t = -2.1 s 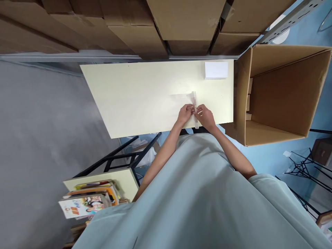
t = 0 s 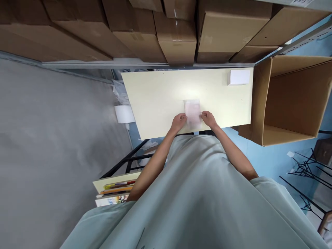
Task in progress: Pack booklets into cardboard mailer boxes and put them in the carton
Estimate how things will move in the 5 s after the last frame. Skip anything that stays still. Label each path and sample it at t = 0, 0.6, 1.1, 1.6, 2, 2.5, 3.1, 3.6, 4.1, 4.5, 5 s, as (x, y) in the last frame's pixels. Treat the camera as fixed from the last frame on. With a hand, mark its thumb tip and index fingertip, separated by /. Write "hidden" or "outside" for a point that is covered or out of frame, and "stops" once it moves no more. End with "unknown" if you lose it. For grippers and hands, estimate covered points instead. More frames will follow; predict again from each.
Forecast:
pink booklet in translucent wrap: (193, 113) (191, 116) (212, 111) stops
black and yellow utility knife: hidden hidden hidden outside outside outside outside (246, 20) (208, 102) (204, 104) (202, 105)
left hand: (187, 117)/(187, 115) (187, 119)/(183, 114) (211, 116)/(206, 111) (215, 117)/(210, 111) (223, 103)/(221, 93) outside outside (216, 63)/(219, 56) (196, 102)/(199, 101) (197, 97)/(196, 100) (197, 98)/(196, 99)
right hand: (201, 115)/(201, 114) (194, 116)/(197, 117) (216, 111)/(217, 112) (216, 114)/(214, 112) (223, 101)/(221, 96) outside outside (252, 35)/(253, 17) (208, 108)/(209, 106) (204, 110)/(206, 107) (203, 111)/(205, 108)

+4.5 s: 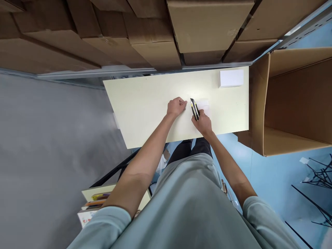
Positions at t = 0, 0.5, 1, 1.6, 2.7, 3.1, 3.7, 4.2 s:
black and yellow utility knife: (195, 110) (192, 111) (191, 112) (192, 123) (201, 146) (221, 110) outside outside
left hand: (186, 102)/(185, 105) (186, 104)/(185, 105) (185, 104)/(185, 104) (186, 103)/(185, 104) (188, 107)/(190, 105) (206, 95)/(210, 96) outside (194, 89)/(196, 82)
right hand: (194, 117)/(197, 113) (193, 118)/(195, 114) (194, 119)/(194, 114) (196, 130)/(195, 126) (204, 150)/(204, 146) (226, 118)/(225, 107) outside outside

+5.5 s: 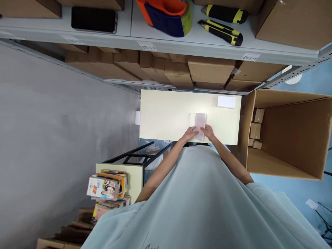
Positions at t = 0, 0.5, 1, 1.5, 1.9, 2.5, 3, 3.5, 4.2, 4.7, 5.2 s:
pink booklet in translucent wrap: (200, 126) (191, 127) (156, 126) (144, 127) (148, 122) (158, 115) (164, 117) (164, 119) (148, 117) (146, 103) (147, 102)
left hand: (199, 131)/(197, 127) (184, 121)/(187, 123) (150, 124)/(152, 124) (138, 126)/(144, 121) (148, 124)/(147, 122) (160, 119)/(161, 118) (156, 118)/(161, 118) (159, 121)/(160, 120) (144, 119)/(146, 118) (140, 106)/(140, 103) (142, 108)/(142, 104)
right hand: (199, 127)/(200, 128) (193, 128)/(193, 125) (157, 128)/(164, 124) (143, 128)/(152, 124) (154, 127)/(157, 121) (160, 121)/(165, 123) (168, 121)/(174, 121) (166, 121)/(173, 122) (147, 116)/(157, 119) (151, 102)/(149, 106) (152, 102)/(153, 103)

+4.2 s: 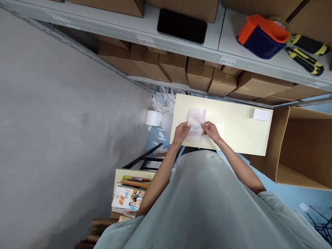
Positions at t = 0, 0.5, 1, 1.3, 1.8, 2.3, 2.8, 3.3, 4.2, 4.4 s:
pink booklet in translucent wrap: (196, 124) (182, 107) (183, 106) (186, 106) stops
left hand: (192, 126)/(190, 124) (176, 109)/(176, 107) (177, 112)/(177, 108) (176, 118)/(175, 114) (186, 145)/(185, 142) (174, 223)/(179, 222) outside outside outside outside
right hand: (200, 123)/(202, 126) (189, 107)/(187, 110) (189, 107)/(189, 108) (194, 117)/(194, 118) (196, 142)/(197, 140) (183, 214)/(188, 202) outside outside outside outside

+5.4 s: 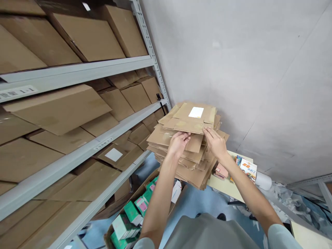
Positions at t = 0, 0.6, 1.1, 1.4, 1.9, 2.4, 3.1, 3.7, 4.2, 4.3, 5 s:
cardboard mailer box with white label and yellowish tape: (192, 118) (196, 129) (195, 130) (200, 133) (214, 140) (207, 140) (203, 142) (212, 119) (193, 98) (188, 105) (196, 122)
flat cardboard box with white and blue label: (174, 123) (166, 133) (163, 140) (164, 140) (169, 141) (171, 142) (163, 140) (179, 132) (161, 117) (159, 119) (169, 128)
left hand: (187, 134)/(185, 132) (186, 157)/(187, 150) (174, 159)/(175, 162) (184, 164)/(184, 165) (194, 172)/(192, 169) (187, 168)/(189, 166) (167, 160)/(169, 156) (179, 144)/(179, 144) (171, 132)/(169, 136) (175, 131)/(174, 136) (184, 139)/(184, 145)
right hand: (209, 137)/(201, 129) (215, 155)/(205, 146) (212, 157)/(204, 150) (212, 156)/(214, 153) (220, 166)/(217, 165) (221, 167)/(219, 165) (221, 163)/(219, 160) (228, 132)/(226, 128) (214, 114)/(210, 109) (208, 118)/(206, 113) (207, 134)/(213, 137)

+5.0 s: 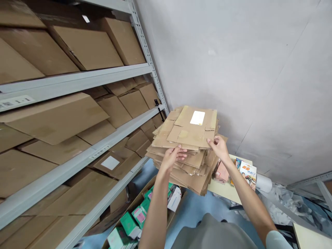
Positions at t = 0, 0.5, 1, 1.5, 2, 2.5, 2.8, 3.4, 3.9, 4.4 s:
cardboard mailer box with white label and yellowish tape: (195, 126) (205, 124) (306, 190) outside outside outside outside outside outside outside
left hand: (184, 143)/(183, 149) (193, 151)/(195, 152) (267, 194)/(260, 192) outside outside outside outside outside outside outside
right hand: (206, 138)/(212, 140) (225, 138)/(227, 142) outside outside outside outside outside outside outside outside

